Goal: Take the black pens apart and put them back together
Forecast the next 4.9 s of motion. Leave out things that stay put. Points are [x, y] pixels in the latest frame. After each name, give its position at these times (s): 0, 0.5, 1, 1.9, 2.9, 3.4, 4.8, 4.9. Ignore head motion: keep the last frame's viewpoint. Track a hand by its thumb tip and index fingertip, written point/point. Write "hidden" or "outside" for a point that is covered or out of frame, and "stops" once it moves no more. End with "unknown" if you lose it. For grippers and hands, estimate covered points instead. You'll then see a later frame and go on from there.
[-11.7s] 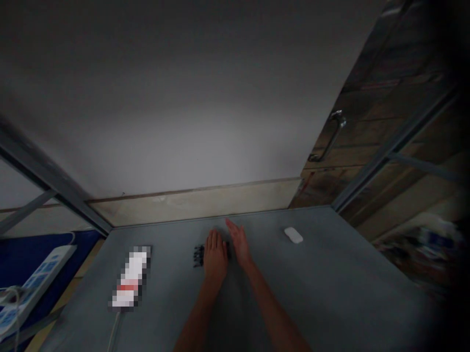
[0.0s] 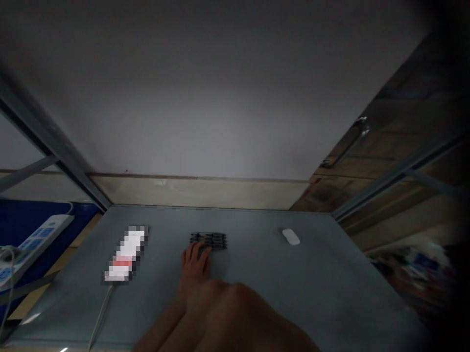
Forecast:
black pen: [209, 248] [210, 249] [211, 250] [215, 288] [217, 285] [218, 283] [211, 262] [212, 263]
left hand: [205, 258]/[211, 247] [206, 255]/[210, 247] [207, 261]/[212, 255] [209, 287]/[214, 283] [212, 343]/[218, 346] [212, 286]/[216, 289] [212, 262]/[208, 274] [211, 263]/[208, 275]

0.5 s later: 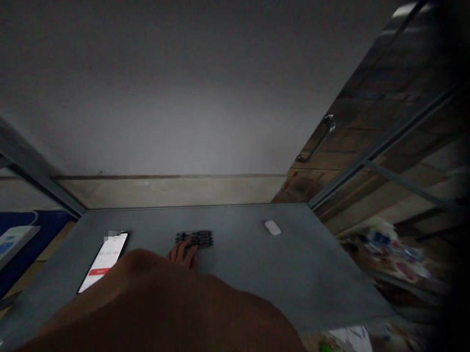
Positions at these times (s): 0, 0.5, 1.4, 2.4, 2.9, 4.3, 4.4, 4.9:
black pen: [195, 247] [196, 248] [201, 285] [202, 281] [203, 279] [196, 259] [197, 260] [194, 263]
left hand: [191, 253]/[195, 245] [192, 259]/[198, 252] [195, 284]/[201, 280] [198, 338]/[205, 340] [197, 283]/[201, 286] [196, 259]/[194, 272] stops

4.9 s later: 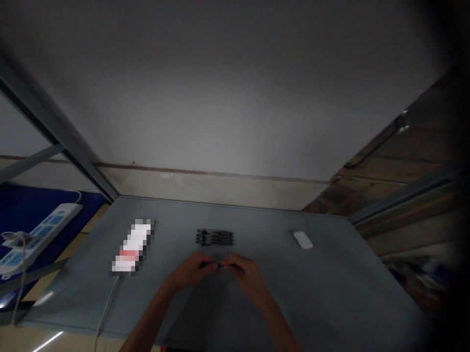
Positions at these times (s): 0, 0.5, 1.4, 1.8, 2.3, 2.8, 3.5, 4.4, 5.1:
black pen: [216, 265] [214, 268] [205, 258] [205, 263] [209, 271] [202, 263] hidden [200, 264] [199, 262]
translucent pen barrel: hidden [230, 269] [242, 236] [238, 236] stops
thin black ink refill: hidden hidden [213, 253] [216, 258] [221, 269] [223, 264] [222, 267] [225, 264] [223, 262]
left hand: [218, 264]/[218, 275] [216, 268]/[215, 279] [205, 258]/[204, 267] [208, 263]/[205, 270] [216, 270]/[210, 276] [212, 261]/[208, 266] unknown
right hand: [226, 266]/[221, 267] [223, 271]/[220, 269] [244, 243]/[240, 230] [246, 249]/[245, 238] [228, 260]/[232, 276] [234, 263]/[234, 269] [232, 266]/[233, 270] [235, 263]/[234, 268] [235, 264]/[232, 266]

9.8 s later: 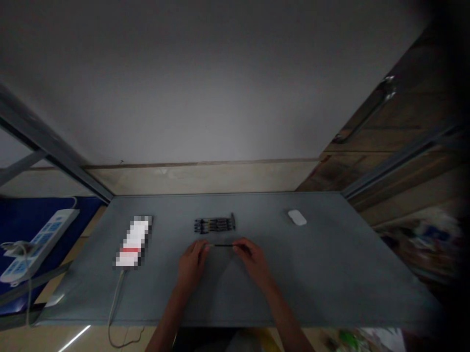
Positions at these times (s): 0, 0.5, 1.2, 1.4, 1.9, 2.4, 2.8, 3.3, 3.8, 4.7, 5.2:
translucent pen barrel: [234, 221] [234, 221] [234, 221] [234, 221] [233, 221] [241, 220] [237, 236] [232, 245] [224, 254] hidden hidden
thin black ink refill: [223, 245] [225, 245] [221, 251] [220, 253] [213, 241] [213, 243] [214, 244] [216, 247] hidden hidden hidden
left hand: [206, 248]/[209, 243] [209, 249]/[212, 244] [214, 252]/[216, 248] [216, 255]/[217, 251] [205, 247]/[208, 241] [204, 248]/[210, 243] [207, 248]/[210, 246] [210, 250]/[213, 249] [217, 258]/[217, 248] [213, 257]/[216, 254] [211, 254]/[214, 254]
right hand: [234, 246]/[232, 246] [236, 244]/[234, 243] [227, 250]/[226, 252] [223, 254]/[222, 256] [234, 231]/[230, 223] [237, 223]/[240, 216] [241, 237]/[239, 233] [238, 246]/[235, 242] [222, 255]/[218, 252] [221, 256]/[219, 258] [221, 260]/[218, 255]

